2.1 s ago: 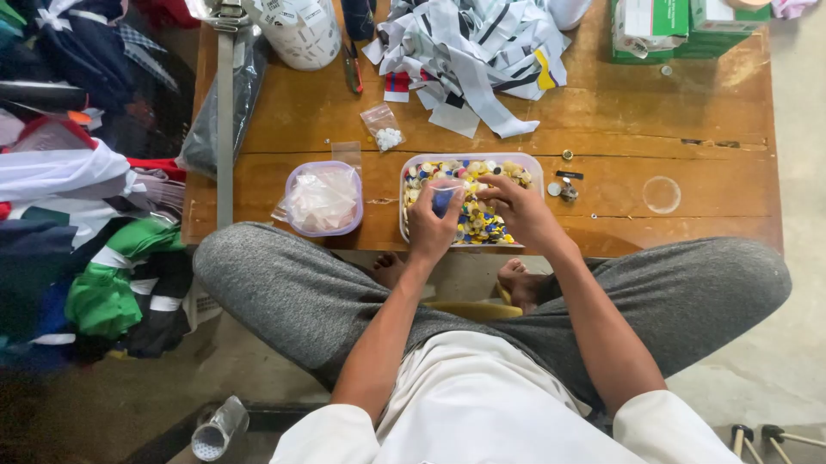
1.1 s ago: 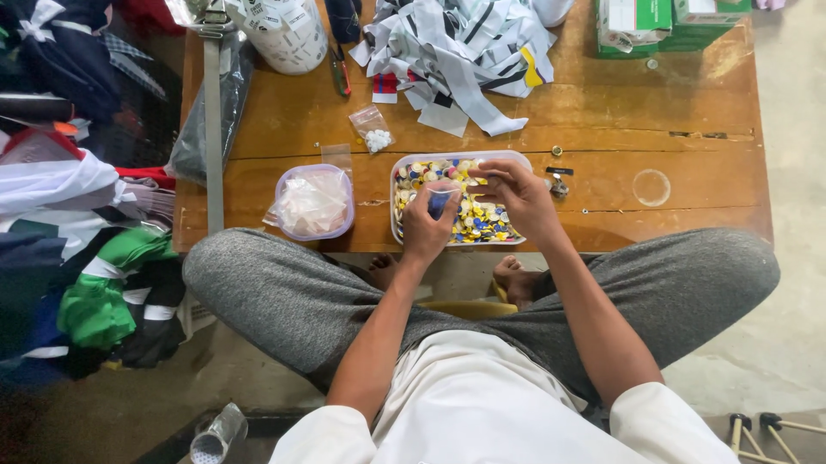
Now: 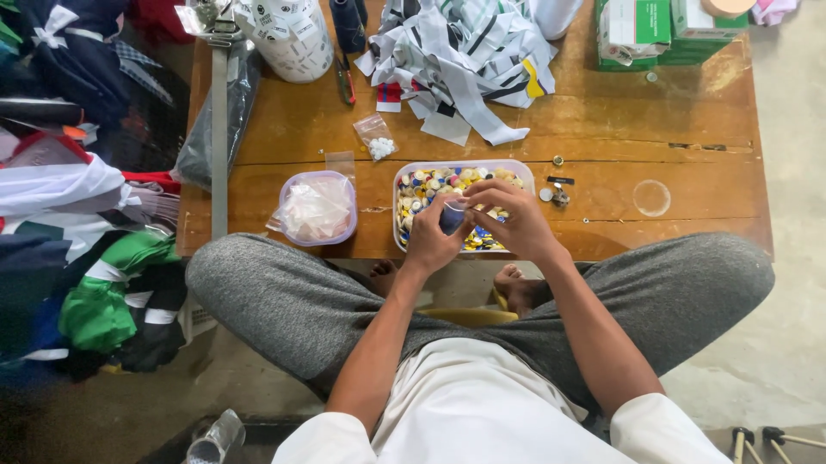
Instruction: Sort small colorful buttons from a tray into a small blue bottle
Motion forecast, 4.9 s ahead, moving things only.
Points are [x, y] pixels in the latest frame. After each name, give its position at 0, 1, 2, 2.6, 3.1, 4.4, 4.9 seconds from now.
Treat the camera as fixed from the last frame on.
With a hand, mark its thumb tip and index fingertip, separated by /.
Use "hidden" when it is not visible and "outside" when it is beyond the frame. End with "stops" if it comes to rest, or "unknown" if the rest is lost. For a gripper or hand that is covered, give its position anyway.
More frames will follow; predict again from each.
small clear bag of blue buttons: [452, 215] [443, 196] [445, 201] [453, 211] [458, 219] [453, 204] [439, 200]
left hand: [481, 216]/[467, 202] [467, 208]/[452, 199] [463, 209]/[451, 195] [476, 217]/[464, 207] [485, 221]/[476, 209] [472, 213]/[455, 194] [457, 201]/[448, 186]
right hand: [467, 213]/[463, 204] [478, 233]/[472, 212] [495, 202]/[485, 176] [484, 196]/[477, 185] [475, 210]/[467, 202] [486, 208]/[475, 195] [496, 194]/[484, 182]

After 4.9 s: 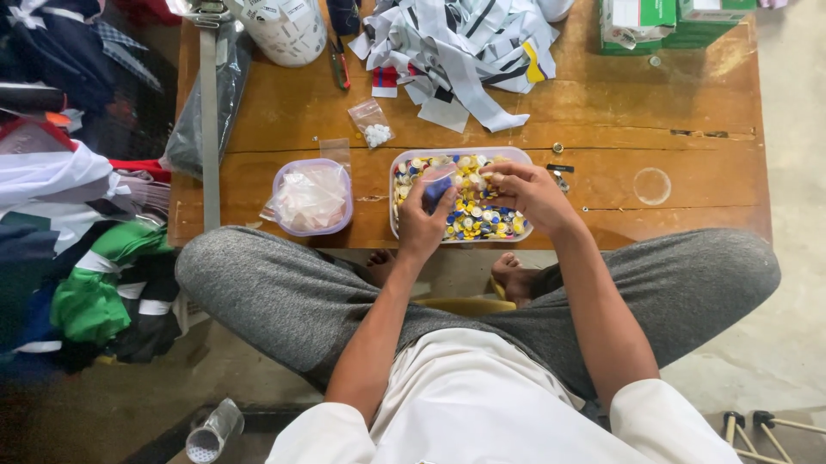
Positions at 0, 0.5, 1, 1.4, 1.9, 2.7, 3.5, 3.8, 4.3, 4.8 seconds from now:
small clear bag of blue buttons: [436, 188] [436, 188] [443, 198] [457, 206] [442, 198] [444, 186] [442, 188] [439, 188] stops
left hand: [455, 189]/[445, 173] [455, 186]/[447, 176] [466, 191]/[458, 184] [482, 209]/[473, 195] [464, 191]/[461, 188] [460, 195]/[447, 178] [462, 192]/[451, 186] [457, 186]/[454, 185] stops
right hand: [495, 181]/[482, 169] [479, 197]/[476, 176] [485, 201]/[478, 191] [476, 195]/[476, 180] [484, 193]/[479, 185] [477, 200]/[474, 184] [492, 175]/[486, 167] [500, 168]/[494, 163] [504, 166]/[492, 157] [486, 199]/[475, 174]

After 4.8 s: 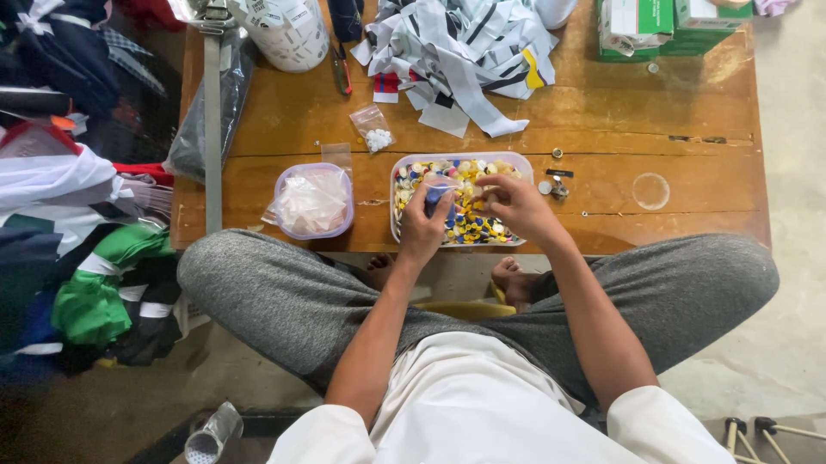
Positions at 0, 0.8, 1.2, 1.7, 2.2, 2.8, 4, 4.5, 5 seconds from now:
small clear bag of blue buttons: [438, 196] [437, 196] [436, 196] [440, 200] [455, 212] [444, 194] [449, 196] [442, 190] [437, 194]
left hand: [452, 192]/[451, 191] [450, 192]/[451, 191] [451, 191]/[451, 194] [469, 197]/[453, 190] [487, 215]/[471, 204] [467, 204]/[455, 182] [469, 202]/[453, 192] [460, 195]/[448, 187] [459, 193]/[447, 182]
right hand: [486, 203]/[476, 178] [481, 202]/[475, 189] [490, 182]/[477, 179] [479, 200]/[475, 190] [476, 200]/[477, 186] [482, 210]/[478, 191] [489, 210]/[482, 200] [494, 189]/[483, 177] [483, 205]/[479, 187]

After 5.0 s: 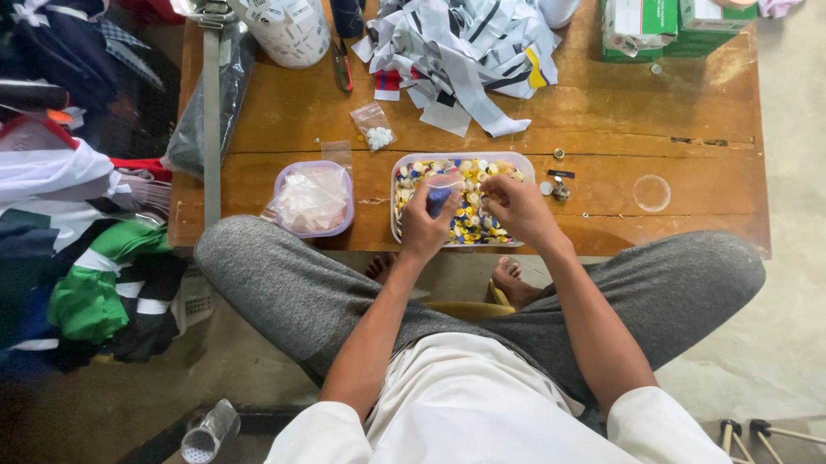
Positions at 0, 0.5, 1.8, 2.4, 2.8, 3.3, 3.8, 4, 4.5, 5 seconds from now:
left hand: [461, 193]/[449, 182] [461, 193]/[453, 190] [470, 200]/[465, 198] [462, 204]/[449, 187] [460, 201]/[451, 192] [461, 205]/[450, 198] [457, 203]/[450, 191] [453, 211]/[447, 188] [468, 221]/[453, 188] [459, 205]/[444, 191]
right hand: [484, 206]/[480, 187] [485, 210]/[482, 199] [490, 213]/[480, 199] [480, 212]/[472, 199] [482, 203]/[474, 190] [485, 198]/[480, 187] [479, 204]/[473, 194] [482, 203]/[475, 194] [480, 203]/[473, 194] [499, 192]/[487, 175]

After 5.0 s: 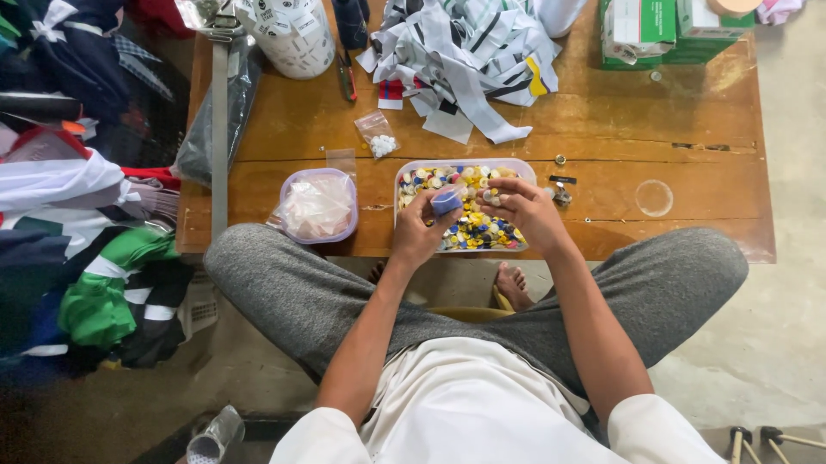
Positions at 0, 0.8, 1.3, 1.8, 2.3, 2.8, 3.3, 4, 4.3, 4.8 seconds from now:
small clear bag of blue buttons: [445, 201] [441, 201] [456, 221] [455, 221] [444, 209] [451, 202] [439, 201] [434, 199] [435, 199] [440, 212]
left hand: [462, 212]/[447, 198] [457, 204]/[448, 191] [479, 223]/[470, 209] [479, 221]/[470, 212] [464, 204]/[459, 203] [466, 212]/[453, 190] [455, 210]/[443, 191] [444, 204]/[437, 188] [443, 205]/[440, 191] [463, 211]/[445, 192]
right hand: [501, 199]/[490, 182] [478, 206]/[474, 195] [476, 200]/[469, 180] [474, 205]/[458, 178] [474, 229]/[477, 204] [469, 231]/[473, 217] [473, 223]/[471, 205] [492, 206]/[481, 187] [477, 215]/[477, 186] [478, 209]/[475, 201]

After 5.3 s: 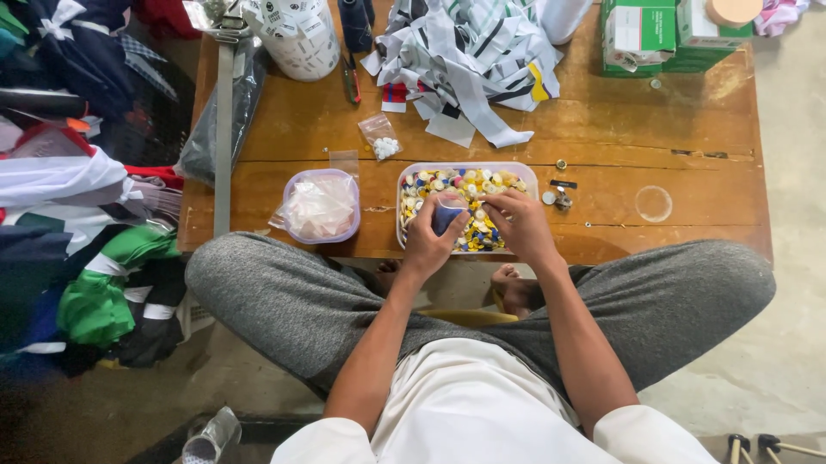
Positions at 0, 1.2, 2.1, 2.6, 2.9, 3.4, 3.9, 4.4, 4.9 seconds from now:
left hand: [470, 213]/[456, 198] [484, 226]/[468, 209] [479, 224]/[467, 227] [475, 222]/[460, 200] [478, 225]/[463, 197] [464, 215]/[454, 202] [463, 209]/[458, 204] [470, 218]/[459, 204] [466, 214]/[453, 207]
right hand: [485, 208]/[480, 199] [496, 196]/[495, 185] [498, 198]/[493, 188] [480, 228]/[471, 211] [482, 214]/[478, 201] [490, 204]/[485, 192] [487, 208]/[487, 194] [498, 198]/[495, 187] [498, 207]/[489, 184]

